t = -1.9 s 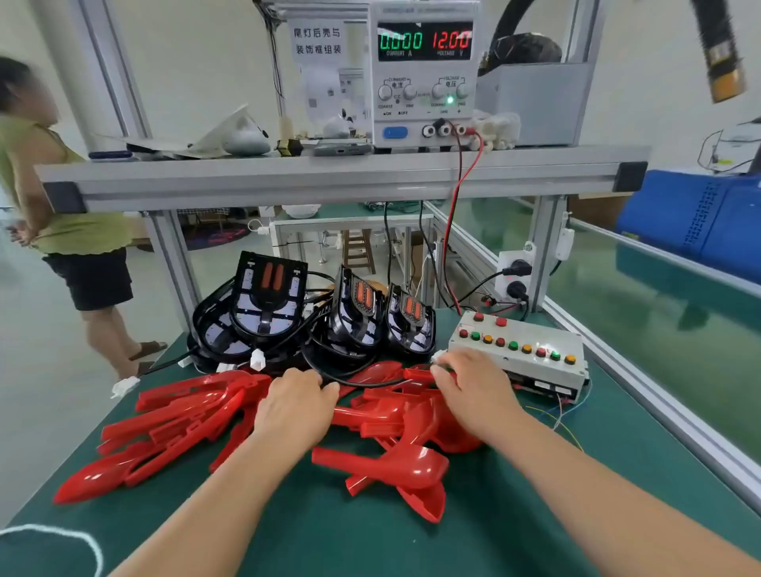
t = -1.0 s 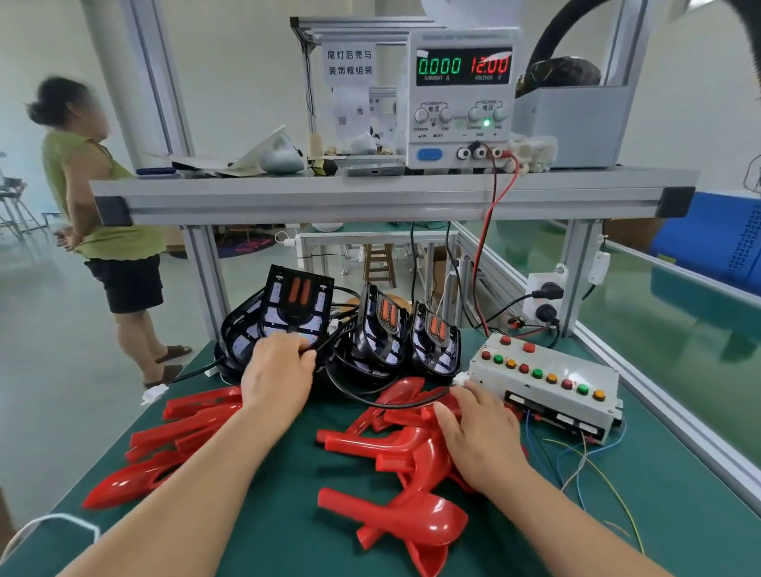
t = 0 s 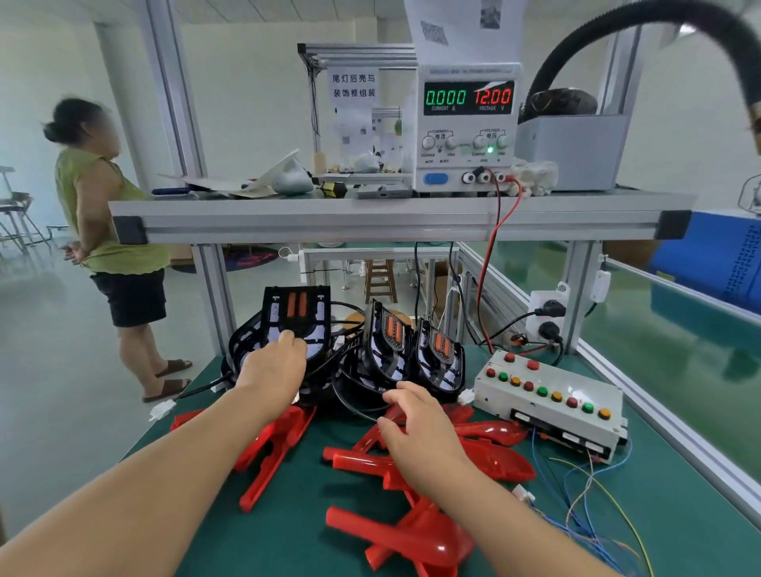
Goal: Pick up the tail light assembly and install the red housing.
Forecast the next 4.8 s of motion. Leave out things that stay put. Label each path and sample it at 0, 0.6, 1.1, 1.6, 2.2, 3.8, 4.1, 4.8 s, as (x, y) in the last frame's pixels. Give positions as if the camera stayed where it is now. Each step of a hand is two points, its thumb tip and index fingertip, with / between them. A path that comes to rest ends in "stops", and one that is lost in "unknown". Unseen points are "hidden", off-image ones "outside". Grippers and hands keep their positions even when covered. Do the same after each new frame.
black tail light assembly: (295, 324) (332, 362) (367, 361) (330, 453) (362, 453) outside outside (426, 560)
red curved housing piece: (404, 537) (404, 537) (404, 537) (404, 537) (404, 537) (404, 537) (404, 537) (374, 448)
left hand: (283, 365)/(293, 351) (350, 388)/(350, 402) (295, 375)/(313, 386) (318, 353)/(322, 364) (284, 314)/(298, 292) outside (361, 503)/(366, 507) (346, 478)/(360, 460)
right hand: (380, 414)/(381, 387) (307, 415)/(320, 387) (386, 426)/(371, 377) (401, 482)/(344, 446) (415, 449)/(370, 424) unknown

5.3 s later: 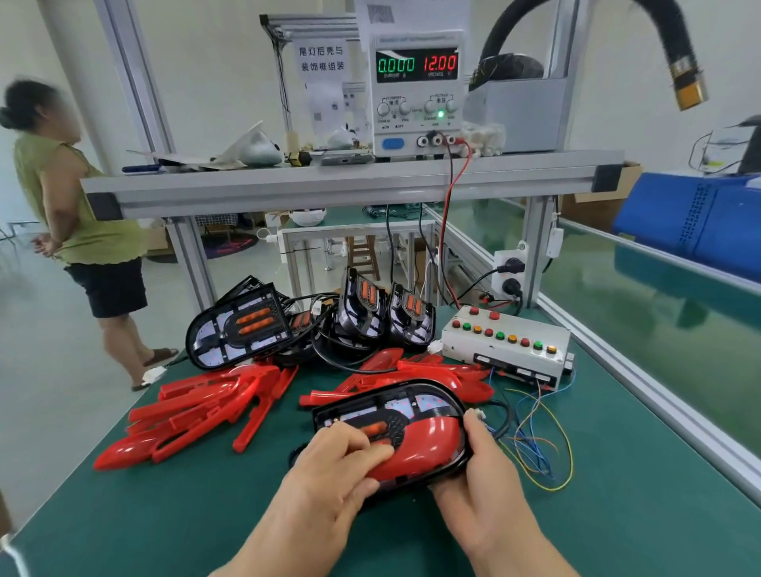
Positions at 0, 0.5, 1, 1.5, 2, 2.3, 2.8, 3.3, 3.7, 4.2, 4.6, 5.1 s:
black tail light assembly: (390, 438) (392, 436) (393, 443) (399, 445) (396, 441) (405, 433) (405, 420) (401, 425) (399, 424) (402, 423) (405, 419) (400, 423)
red curved housing piece: (410, 453) (419, 453) (420, 462) (427, 470) (416, 469) (417, 460) (415, 449) (413, 454) (411, 454) (414, 455) (416, 447) (411, 452)
left hand: (373, 483)/(395, 446) (381, 490)/(402, 453) (412, 469)/(414, 431) (398, 474)/(384, 481) (400, 475)/(390, 484) (335, 434)/(328, 403) (363, 452)/(370, 456) (359, 453)/(367, 457) (361, 462)/(364, 464) (363, 459)/(360, 458) (364, 450)/(364, 462) (356, 469)/(356, 465)
right hand: (459, 408)/(424, 408) (467, 410)/(432, 409) (457, 399)/(416, 406) (466, 400)/(427, 412) (419, 444)/(419, 414) (433, 431)/(430, 403) (440, 413)/(429, 397) (437, 433)/(424, 404) (434, 434)/(423, 404) (439, 436)/(431, 405) (442, 416)/(429, 392) (434, 429)/(428, 400)

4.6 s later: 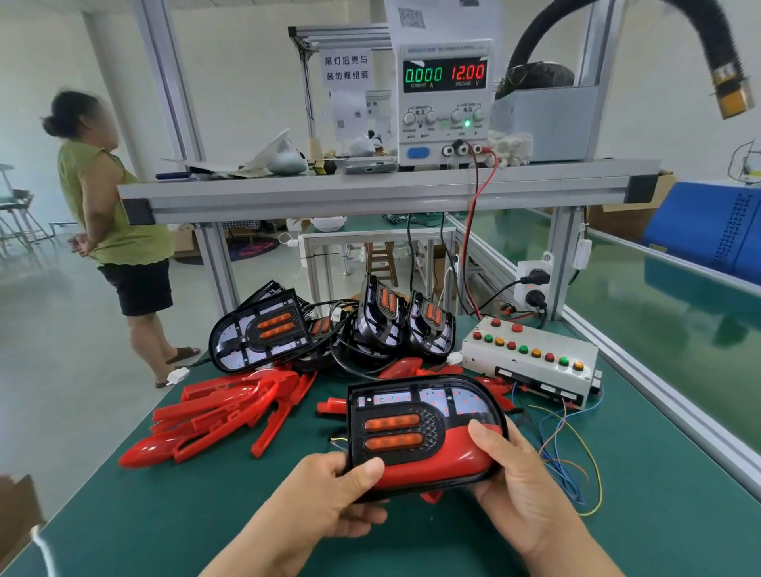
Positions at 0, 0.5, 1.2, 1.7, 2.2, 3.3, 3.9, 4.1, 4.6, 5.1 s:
black tail light assembly: (424, 433) (419, 437) (415, 443) (414, 444) (414, 450) (415, 462) (418, 468) stops
red curved housing piece: (438, 465) (432, 471) (429, 474) (428, 476) (428, 483) (432, 491) (433, 497) stops
red curved housing piece: (228, 425) (228, 425) (228, 425) (228, 425) (232, 412) (422, 413) (437, 417) (440, 419) (439, 417) (445, 422)
left hand: (383, 463)/(382, 475) (373, 482)/(374, 477) (311, 414)/(317, 415) (323, 428)/(317, 419) (268, 417)/(252, 398) (403, 395)/(424, 372) (422, 443)/(430, 399) (420, 427)/(431, 392) (423, 416)/(438, 386) (431, 420)/(440, 395)
right hand: (463, 433)/(450, 406) (455, 446)/(449, 415) (464, 452)/(443, 412) (459, 449)/(447, 422) (462, 457)/(445, 419) (460, 460)/(452, 404) (460, 458)/(455, 409) (456, 457)/(449, 412) (455, 460)/(451, 413) (447, 461)/(449, 416)

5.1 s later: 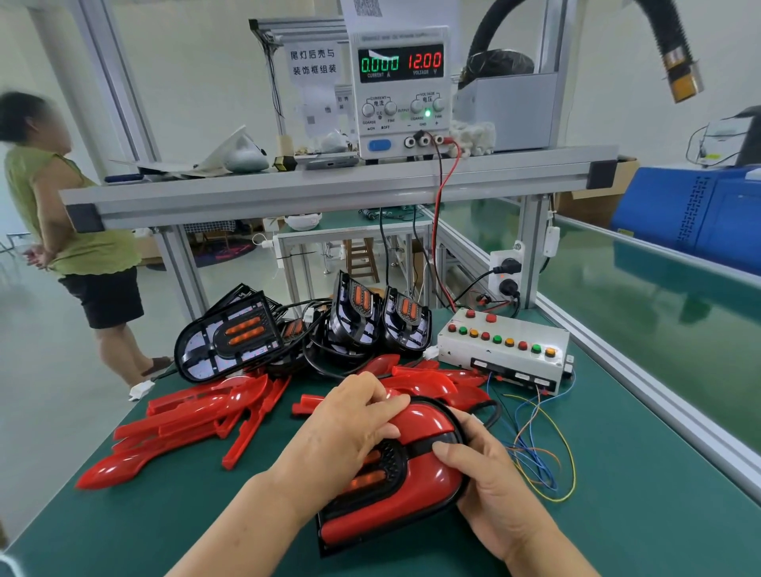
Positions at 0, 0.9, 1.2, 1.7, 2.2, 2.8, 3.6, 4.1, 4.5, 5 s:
black tail light assembly: (390, 471) (389, 472) (390, 472) (391, 472) (392, 474) (394, 480) (389, 471) (388, 467) (382, 455) (387, 485)
red curved housing piece: (405, 500) (405, 500) (405, 500) (407, 502) (409, 504) (407, 512) (403, 505) (400, 501) (393, 489) (399, 519)
red curved housing piece: (411, 421) (412, 423) (412, 423) (411, 422) (413, 423) (418, 430) (398, 425) (398, 424) (392, 411) (396, 433)
left hand: (402, 418)/(410, 392) (401, 427)/(404, 402) (397, 432)/(417, 419) (387, 427)/(413, 398) (394, 423)/(409, 409) (397, 434)/(417, 405) (339, 419)/(367, 427) (336, 411)/(368, 423) (335, 393)/(371, 411) (339, 411)/(373, 431)
right hand: (419, 459)/(422, 412) (419, 462)/(420, 407) (427, 457)/(420, 407) (427, 456)/(424, 402) (427, 457)/(426, 404) (420, 430)/(423, 411) (426, 437)/(425, 415) (426, 431)/(425, 414) (422, 416)/(421, 401) (425, 426)/(426, 411)

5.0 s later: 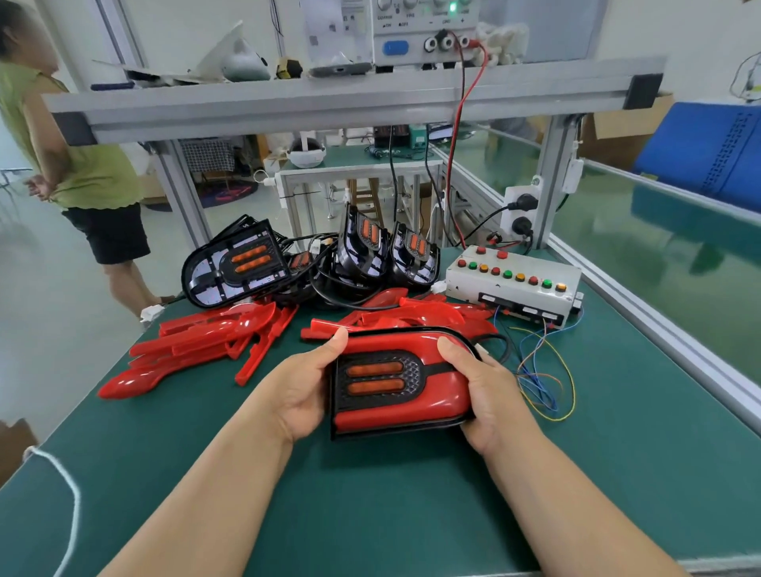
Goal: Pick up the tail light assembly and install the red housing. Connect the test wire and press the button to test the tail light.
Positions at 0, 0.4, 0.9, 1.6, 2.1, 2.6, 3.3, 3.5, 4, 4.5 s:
black tail light assembly: (403, 381) (400, 389) (384, 381) (438, 394) (496, 392) (488, 402) stops
red curved housing piece: (415, 408) (411, 416) (397, 405) (445, 425) (503, 413) (503, 430) stops
red curved housing piece: (408, 344) (406, 352) (397, 346) (450, 366) (505, 369) (495, 376) stops
test wires with white connector: hidden hidden hidden (492, 345) (492, 345) (492, 345) (494, 311) (499, 307) (494, 309) (484, 315)
left hand: (349, 332)/(381, 353) (351, 337)/(375, 353) (333, 332)/(365, 352) (388, 340)/(401, 374) (444, 342)/(430, 341) (483, 335)/(462, 341) (505, 329)/(490, 316) (504, 325)/(495, 308) (495, 328)/(494, 307) (484, 328)/(480, 308)
right hand: (434, 347)/(435, 335) (430, 348)/(434, 337) (453, 338)/(453, 326) (568, 329)/(577, 271) (532, 299)/(525, 281) (494, 313)/(496, 322) (508, 310)/(496, 310) (509, 308)/(496, 302) (503, 312)/(489, 306) (493, 319)/(480, 311)

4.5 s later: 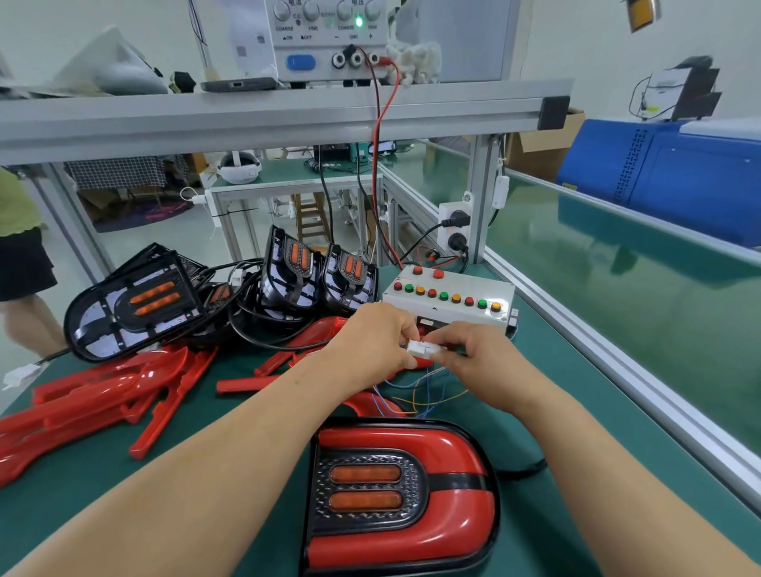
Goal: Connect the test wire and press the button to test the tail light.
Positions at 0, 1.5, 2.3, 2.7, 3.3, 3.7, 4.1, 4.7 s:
black tail light assembly: (400, 494) (400, 494) (450, 423) (439, 444) stops
red curved housing piece: (414, 540) (414, 540) (453, 463) (452, 481) stops
red curved housing piece: (414, 443) (414, 443) (469, 385) (452, 402) stops
test wires with white connector: (419, 349) (447, 354) (478, 331) (463, 334) (464, 342) stops
left hand: (419, 362)/(415, 340) (396, 381)/(359, 418) (427, 333)/(415, 367) (382, 297)/(382, 309) (393, 314)/(397, 280) (393, 318)/(399, 281) (405, 308)/(423, 278) (411, 304)/(422, 284)
right hand: (429, 351)/(415, 343) (447, 351)/(438, 354) (475, 331)/(468, 329) (461, 335)/(455, 336) (462, 340)/(456, 336) (462, 343)/(455, 336) (463, 343)/(458, 334) (461, 347)/(459, 342)

